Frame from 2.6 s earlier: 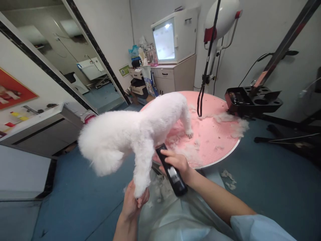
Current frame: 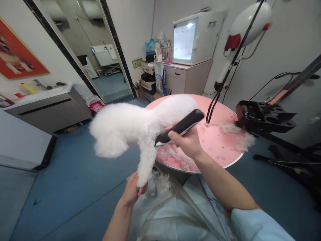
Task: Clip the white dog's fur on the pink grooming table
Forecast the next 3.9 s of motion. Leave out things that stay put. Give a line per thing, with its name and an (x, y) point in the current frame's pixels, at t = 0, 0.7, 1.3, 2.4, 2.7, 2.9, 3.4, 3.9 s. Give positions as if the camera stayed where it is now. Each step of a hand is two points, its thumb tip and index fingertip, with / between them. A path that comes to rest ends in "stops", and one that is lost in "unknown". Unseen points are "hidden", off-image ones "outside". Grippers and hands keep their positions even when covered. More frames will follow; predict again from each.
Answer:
left hand: (145, 173)/(144, 183) (142, 173)/(140, 188) (145, 185)/(147, 192) (140, 172)/(148, 180) (141, 171)/(151, 178) (146, 172)/(155, 175) (150, 175)/(158, 181) (154, 177)/(159, 182)
right hand: (167, 129)/(171, 127) (167, 136)/(170, 137) (170, 141)/(168, 141) (166, 160)/(168, 151) (165, 155)/(168, 149) (158, 143)/(163, 138) (145, 153)/(151, 143) (152, 149)/(160, 139)

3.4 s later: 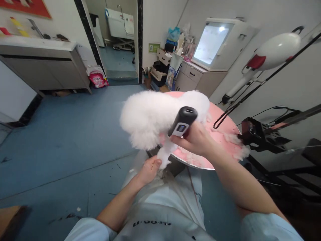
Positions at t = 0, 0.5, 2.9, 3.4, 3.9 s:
right hand: (171, 137)/(178, 129) (172, 136)/(182, 128) (185, 136)/(193, 130) (173, 138)/(180, 135) (195, 128)/(204, 121)

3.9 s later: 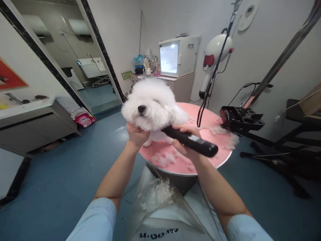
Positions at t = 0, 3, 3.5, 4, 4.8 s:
right hand: (171, 140)/(175, 133) (175, 138)/(175, 131) (159, 136)/(158, 132) (156, 140)/(157, 136) (154, 126)/(159, 120)

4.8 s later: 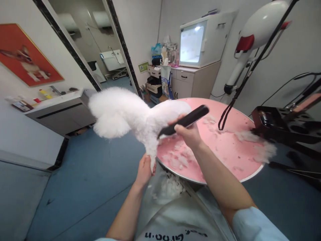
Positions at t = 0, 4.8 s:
left hand: (151, 153)/(154, 158) (191, 126)/(187, 124)
right hand: (168, 129)/(175, 122) (202, 135)/(203, 130)

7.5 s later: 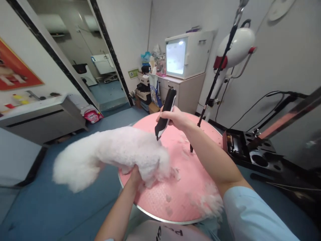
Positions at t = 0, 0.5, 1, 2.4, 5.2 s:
right hand: (160, 121)/(161, 120) (162, 133)/(162, 130) (154, 142)/(164, 140) (164, 131)/(169, 125) (140, 117)/(143, 113)

